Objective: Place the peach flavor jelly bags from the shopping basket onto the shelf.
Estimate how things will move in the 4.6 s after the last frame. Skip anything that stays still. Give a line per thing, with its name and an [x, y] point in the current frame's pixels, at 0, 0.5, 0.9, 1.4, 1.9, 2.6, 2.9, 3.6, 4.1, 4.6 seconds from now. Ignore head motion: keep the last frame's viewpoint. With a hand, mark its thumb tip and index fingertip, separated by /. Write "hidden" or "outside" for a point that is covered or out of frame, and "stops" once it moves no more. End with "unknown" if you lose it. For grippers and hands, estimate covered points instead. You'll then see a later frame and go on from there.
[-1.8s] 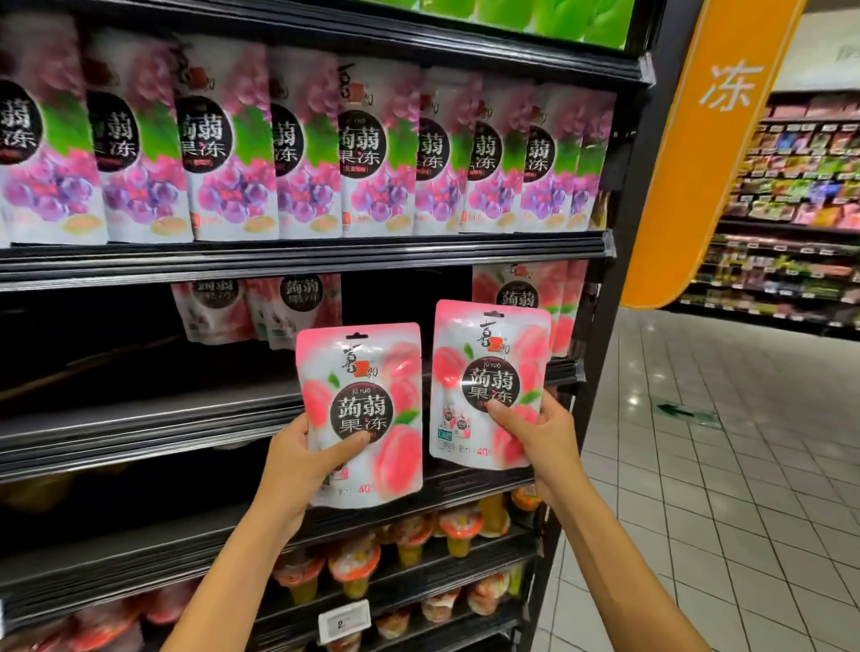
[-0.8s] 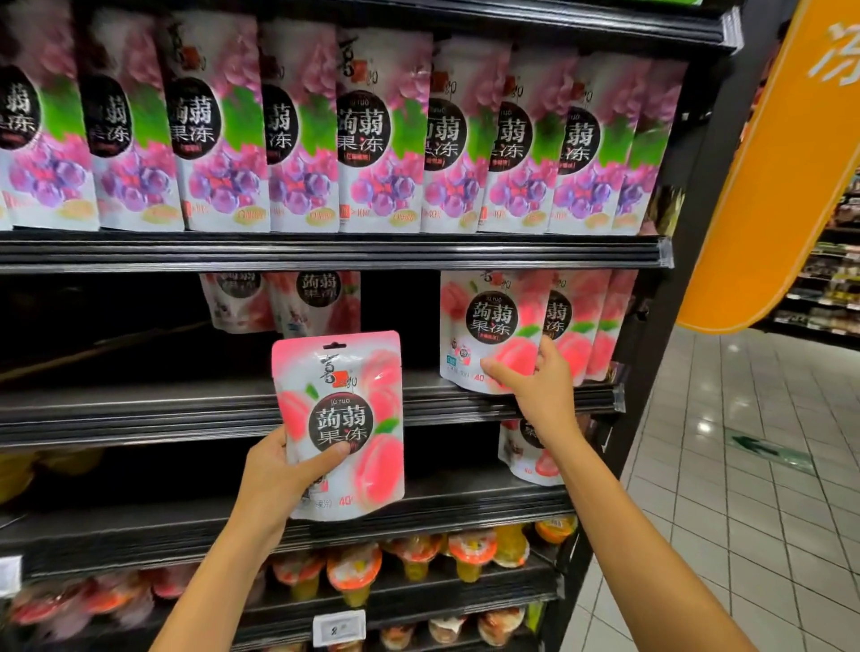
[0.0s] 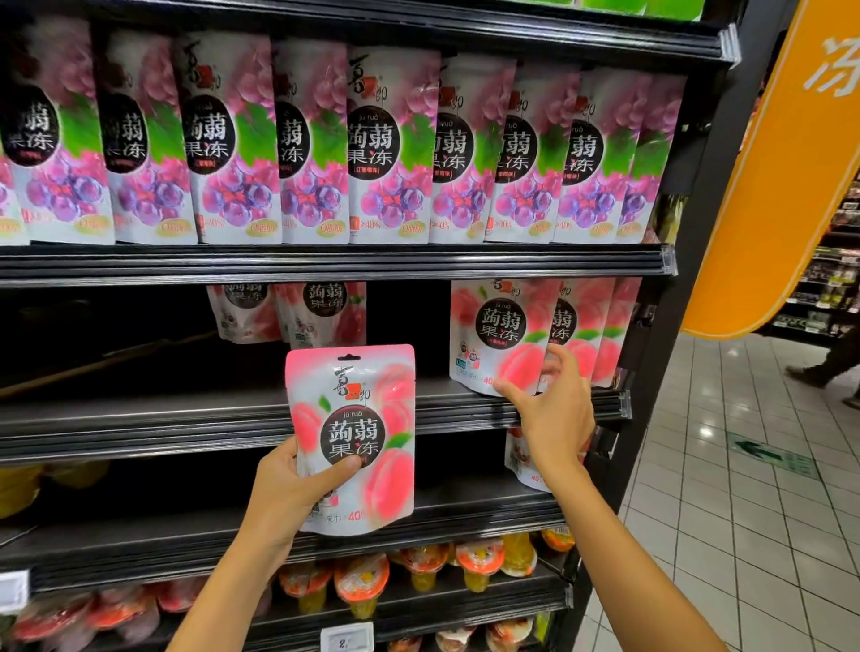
pink peach jelly bag: [501, 332] [525, 329] stops
pink peach jelly bag: [352, 438] [394, 402] [444, 355] [456, 339] [456, 339] [450, 336] [449, 336] [464, 331] stops
left hand: [359, 468]/[345, 441] [397, 424]/[384, 399] [404, 371]/[388, 348] [445, 392]/[445, 361] [440, 395]/[445, 368] [442, 401]/[442, 365] [443, 401]/[437, 361] [367, 469]/[387, 461] outside outside
right hand: [494, 375]/[545, 348] [423, 412]/[424, 405] [474, 368]/[482, 356] [488, 344]/[490, 331] [477, 379]/[495, 357] [471, 374]/[491, 351] [470, 374]/[493, 351] [443, 457]/[453, 447] outside outside

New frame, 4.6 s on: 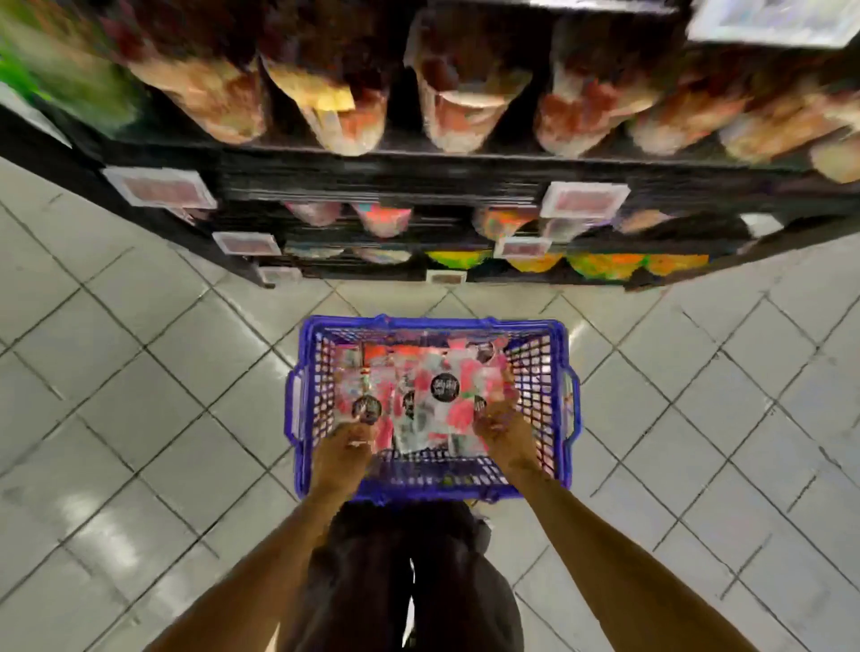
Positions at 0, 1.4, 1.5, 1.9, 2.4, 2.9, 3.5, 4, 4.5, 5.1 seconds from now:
pink peach jelly bag: [449, 394] [486, 399] [512, 389] hidden hidden hidden hidden hidden hidden hidden
pink peach jelly bag: [365, 407] [388, 390] [384, 372] hidden hidden hidden hidden hidden hidden hidden
left hand: [364, 446]/[369, 436] [370, 394]/[368, 387] [358, 371]/[355, 375] unknown
right hand: [480, 429]/[473, 424] [462, 432]/[484, 408] [480, 434]/[507, 397] unknown

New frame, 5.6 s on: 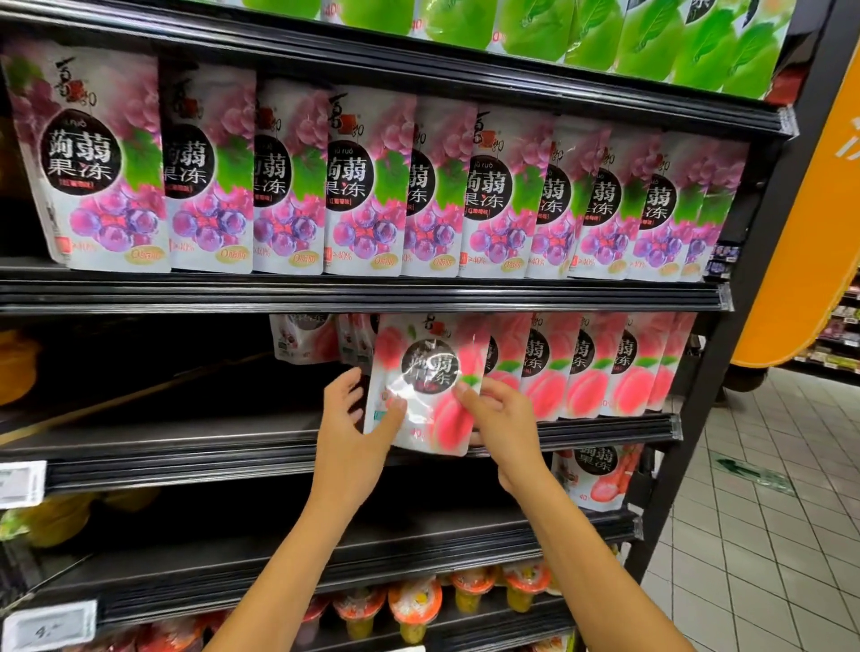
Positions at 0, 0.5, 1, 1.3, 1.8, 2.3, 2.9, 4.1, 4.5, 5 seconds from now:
pink peach jelly bag: [427, 380] [419, 365] stops
pink peach jelly bag: outside outside outside outside outside outside outside [370, 609] [386, 511] [375, 443]
pink peach jelly bag: outside outside outside outside outside outside outside [253, 627] [269, 524] [264, 487]
left hand: [401, 398]/[365, 366] [436, 447]/[410, 393] [421, 462]/[418, 425] [353, 583]/[364, 562] outside outside outside outside/[244, 638] [258, 593]/[258, 541] [255, 542]/[253, 490]
right hand: [456, 381]/[460, 407] [440, 382]/[453, 383] [456, 412]/[470, 393] [420, 547]/[423, 534] outside outside outside [367, 641]/[378, 627] [385, 564]/[409, 516] [382, 471]/[416, 432]

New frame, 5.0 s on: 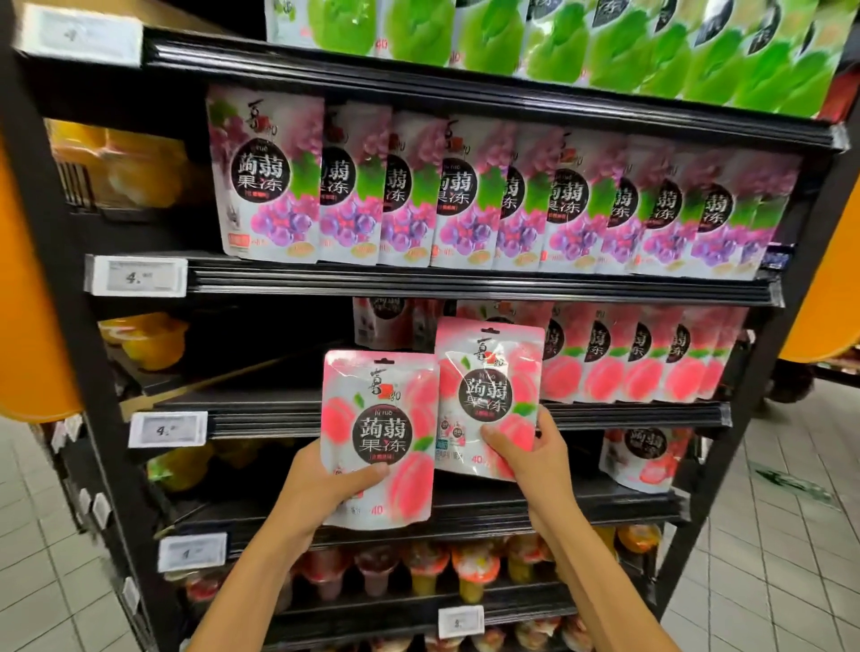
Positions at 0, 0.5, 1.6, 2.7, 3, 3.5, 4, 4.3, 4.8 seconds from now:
pink peach jelly bag: [486, 398] [461, 349] [453, 343] [469, 337] stops
pink peach jelly bag: [379, 438] [373, 422] [385, 433] [396, 415] [403, 374] [401, 351] [401, 350] stops
left hand: [389, 472]/[376, 438] [383, 457]/[368, 428] [397, 467]/[381, 437] [406, 444]/[390, 414] [383, 399]/[349, 363] [412, 420]/[388, 368] [412, 426]/[388, 371] [413, 425]/[388, 369] [393, 434]/[392, 397]
right hand: [479, 427]/[501, 400] [452, 362]/[488, 342] [441, 382]/[478, 365] [427, 404]/[424, 401] [433, 360]/[435, 361] [428, 341]/[427, 344] [419, 386]/[431, 373] [418, 385]/[434, 369] [435, 406]/[446, 389]

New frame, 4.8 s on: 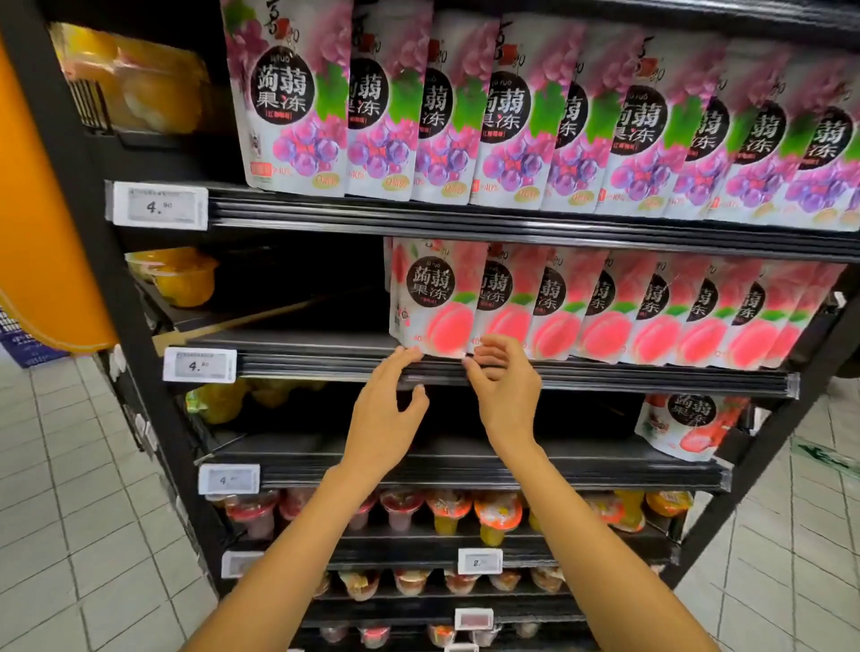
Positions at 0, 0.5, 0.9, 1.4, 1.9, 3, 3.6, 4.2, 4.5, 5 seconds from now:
pink peach jelly bag: hidden outside outside outside outside outside outside [439, 487] [431, 423] [416, 369]
pink peach jelly bag: hidden hidden outside outside outside outside outside [339, 490] [319, 437] [289, 382]
left hand: [421, 386]/[421, 348] [380, 641]/[391, 628] outside outside outside outside outside [351, 513]/[340, 493] [329, 461]/[322, 449] [291, 404]/[285, 390]
right hand: [466, 360]/[479, 343] [457, 621]/[472, 626] outside outside outside outside outside [420, 547]/[440, 500] [420, 475]/[432, 442] [410, 394]/[426, 410]

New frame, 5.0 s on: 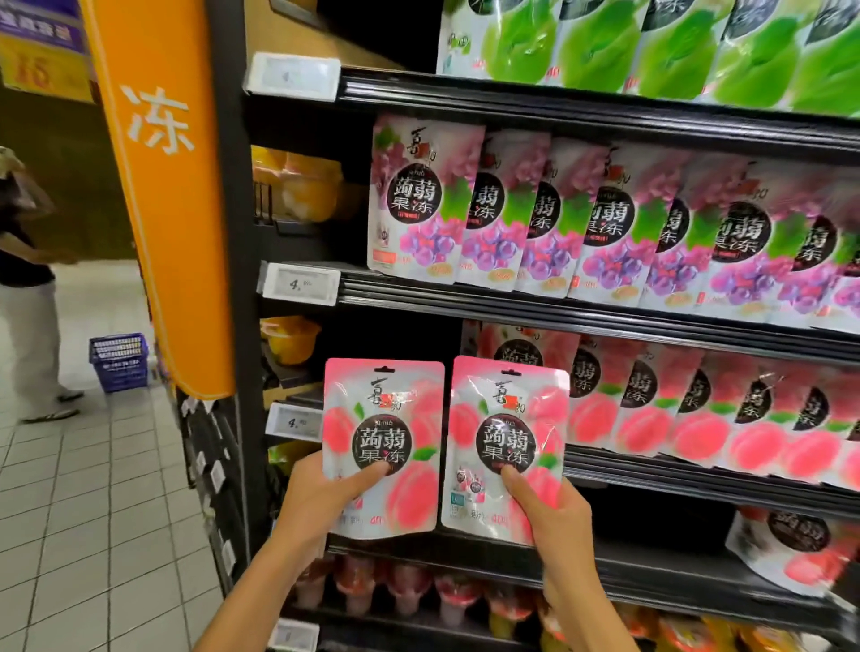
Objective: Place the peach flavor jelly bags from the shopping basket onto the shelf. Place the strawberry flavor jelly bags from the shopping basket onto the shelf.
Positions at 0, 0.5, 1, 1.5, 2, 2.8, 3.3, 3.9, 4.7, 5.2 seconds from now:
pink peach jelly bag: [505, 449] [475, 384] [469, 373] [468, 371] [470, 368] [474, 357] [474, 357] [474, 357] hidden hidden
pink peach jelly bag: [382, 448] [357, 427] [372, 418] [379, 430] [378, 421] [414, 360] [406, 360] [405, 356] hidden hidden
left hand: [385, 472]/[377, 455] [354, 446]/[351, 433] [370, 438]/[366, 423] [375, 448]/[374, 436] [375, 441]/[374, 428] [392, 396]/[387, 359] [402, 427]/[403, 389] [401, 438]/[410, 407] outside outside
right hand: [501, 476]/[509, 492] [468, 392]/[480, 416] [444, 379]/[504, 370] [457, 416]/[503, 389] [462, 414]/[508, 388] [435, 363]/[439, 365] [428, 373]/[430, 367] [455, 413]/[459, 401] outside outside

